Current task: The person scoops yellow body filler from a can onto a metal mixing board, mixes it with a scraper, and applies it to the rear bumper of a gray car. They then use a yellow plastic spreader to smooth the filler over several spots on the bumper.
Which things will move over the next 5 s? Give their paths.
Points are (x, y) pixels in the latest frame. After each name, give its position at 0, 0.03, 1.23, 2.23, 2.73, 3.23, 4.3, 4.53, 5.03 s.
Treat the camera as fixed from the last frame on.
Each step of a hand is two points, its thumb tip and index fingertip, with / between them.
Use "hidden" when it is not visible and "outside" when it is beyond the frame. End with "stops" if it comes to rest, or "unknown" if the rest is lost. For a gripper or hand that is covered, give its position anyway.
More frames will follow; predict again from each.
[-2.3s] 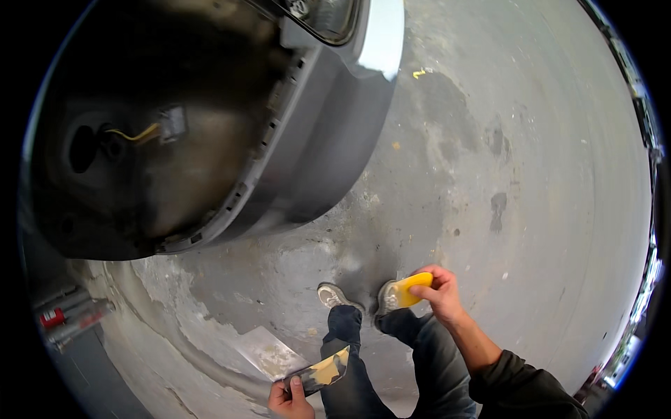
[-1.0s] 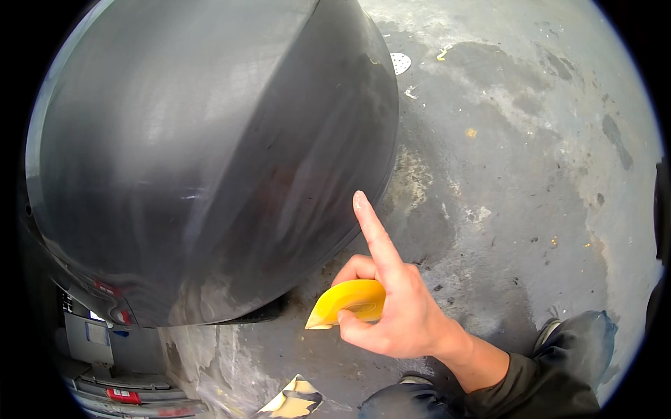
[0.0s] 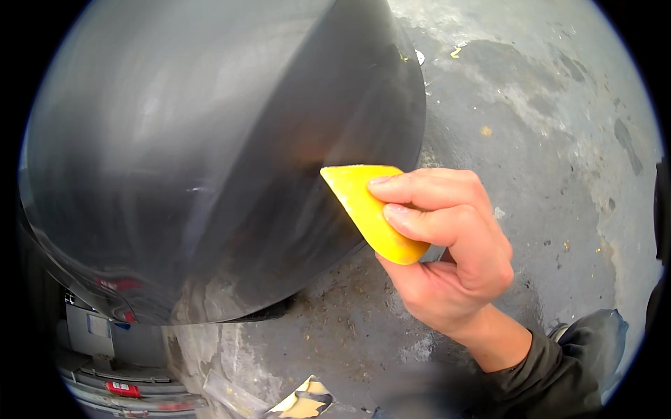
yellow plastic spreader: (375, 209) (374, 208) (370, 225) (424, 225) (439, 240) (333, 356) (419, 313) (431, 309) (461, 286)
metal mixing board and scraper with yellow filler: (288, 402) (288, 402) (285, 403) (289, 398) (290, 402) (291, 408) (287, 417) (284, 416) outside
left hand: (275, 418)/(281, 417) (275, 418)/(281, 416) (274, 415)/(279, 412) (279, 413)/(284, 409) outside/(282, 416) outside outside outside outside
right hand: (376, 217)/(397, 217) (375, 216)/(395, 217) (375, 237)/(384, 233) (431, 211)/(442, 201) (450, 225)/(459, 212) (330, 360)/(333, 349) (416, 316)/(421, 298) (427, 311)/(432, 295) (455, 277)/(455, 258)

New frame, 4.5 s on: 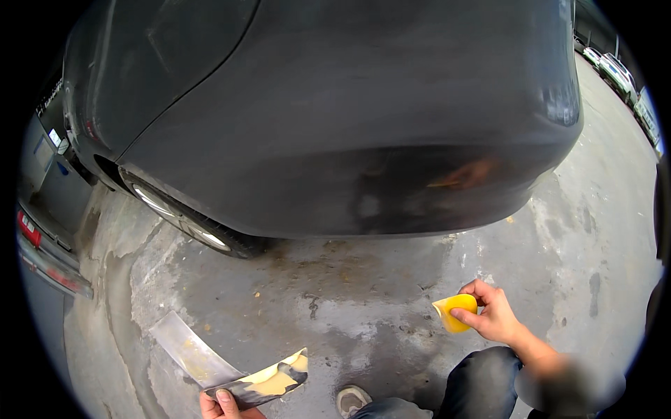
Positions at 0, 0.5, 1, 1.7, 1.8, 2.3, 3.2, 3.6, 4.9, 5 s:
yellow plastic spreader: (456, 312) (476, 307) (485, 297) (486, 298) (471, 308) (389, 282) (482, 277) (478, 281) (484, 233) (483, 232)
metal mixing board and scraper with yellow filler: (244, 376) (252, 393) (273, 406) (328, 409) (315, 415) outside (280, 401) (289, 393) (287, 401) (286, 401)
left hand: (220, 391)/(227, 391) (217, 403)/(223, 400) (230, 415)/(232, 409) outside/(277, 411) outside/(240, 408) outside/(213, 414) (242, 412)/(240, 408) (258, 408)/(257, 410) (253, 414)/(254, 413) (252, 414)/(252, 411)
right hand: (455, 312)/(461, 301) (476, 297)/(481, 283) (489, 287)/(489, 280) (492, 290)/(490, 286) (473, 302)/(478, 296) (396, 286)/(409, 286) (484, 276)/(491, 271) (491, 268)/(487, 260) (479, 245)/(472, 237) (478, 244)/(471, 235)

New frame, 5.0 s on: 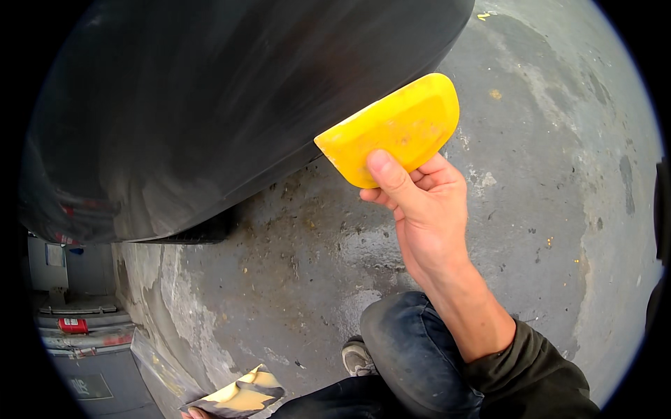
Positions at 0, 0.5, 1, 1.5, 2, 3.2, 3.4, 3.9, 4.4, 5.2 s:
yellow plastic spreader: (391, 130) (397, 138) (410, 129) (427, 185) (420, 243) (368, 203) (426, 164) (385, 149) (425, 177) (441, 141)
left hand: (192, 409)/(197, 407) (192, 408)/(198, 407) (189, 407)/(203, 414) (189, 407)/(202, 412) (191, 407)/(196, 405) (189, 415)/(196, 410) (190, 415)/(196, 410) (192, 415)/(185, 406) (193, 415)/(183, 404) (185, 410)/(192, 406)
right hand: (380, 157)/(373, 143) (388, 162)/(381, 147) (403, 152)/(393, 137) (431, 202)/(437, 167) (430, 259)/(426, 236) (369, 213)/(382, 198) (413, 168)/(433, 163) (370, 162)/(396, 158) (411, 179)/(430, 176) (430, 136)/(447, 136)

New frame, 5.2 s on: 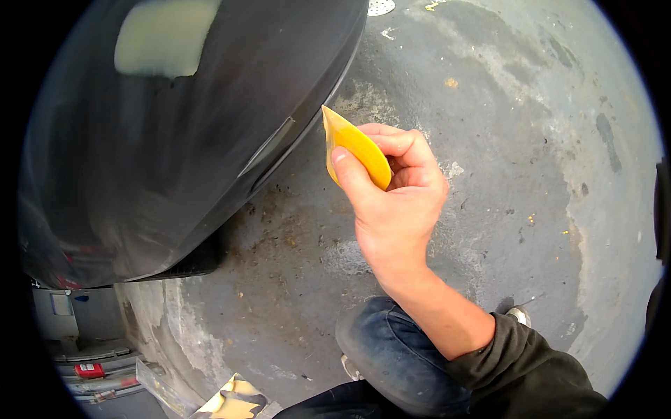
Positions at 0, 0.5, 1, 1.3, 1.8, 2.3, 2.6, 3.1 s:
yellow plastic spreader: (356, 152) (329, 163) (344, 171) (320, 162) (330, 173) (393, 188) (410, 130) (394, 33)
metal mixing board and scraper with yellow filler: (221, 400) (223, 401) (223, 402) (222, 402) (223, 399) (216, 377) (214, 372) (214, 380)
left hand: outside outside outside outside outside/(200, 418) (195, 397)/(208, 406) (195, 386)/(207, 394) (196, 394)/(206, 398)
right hand: (345, 151)/(361, 146) (320, 171)/(342, 163) (346, 159)/(357, 154) (330, 145)/(333, 140) (343, 161)/(339, 146) (399, 173)/(396, 166) (409, 114)/(410, 114) (393, 52)/(416, 53)

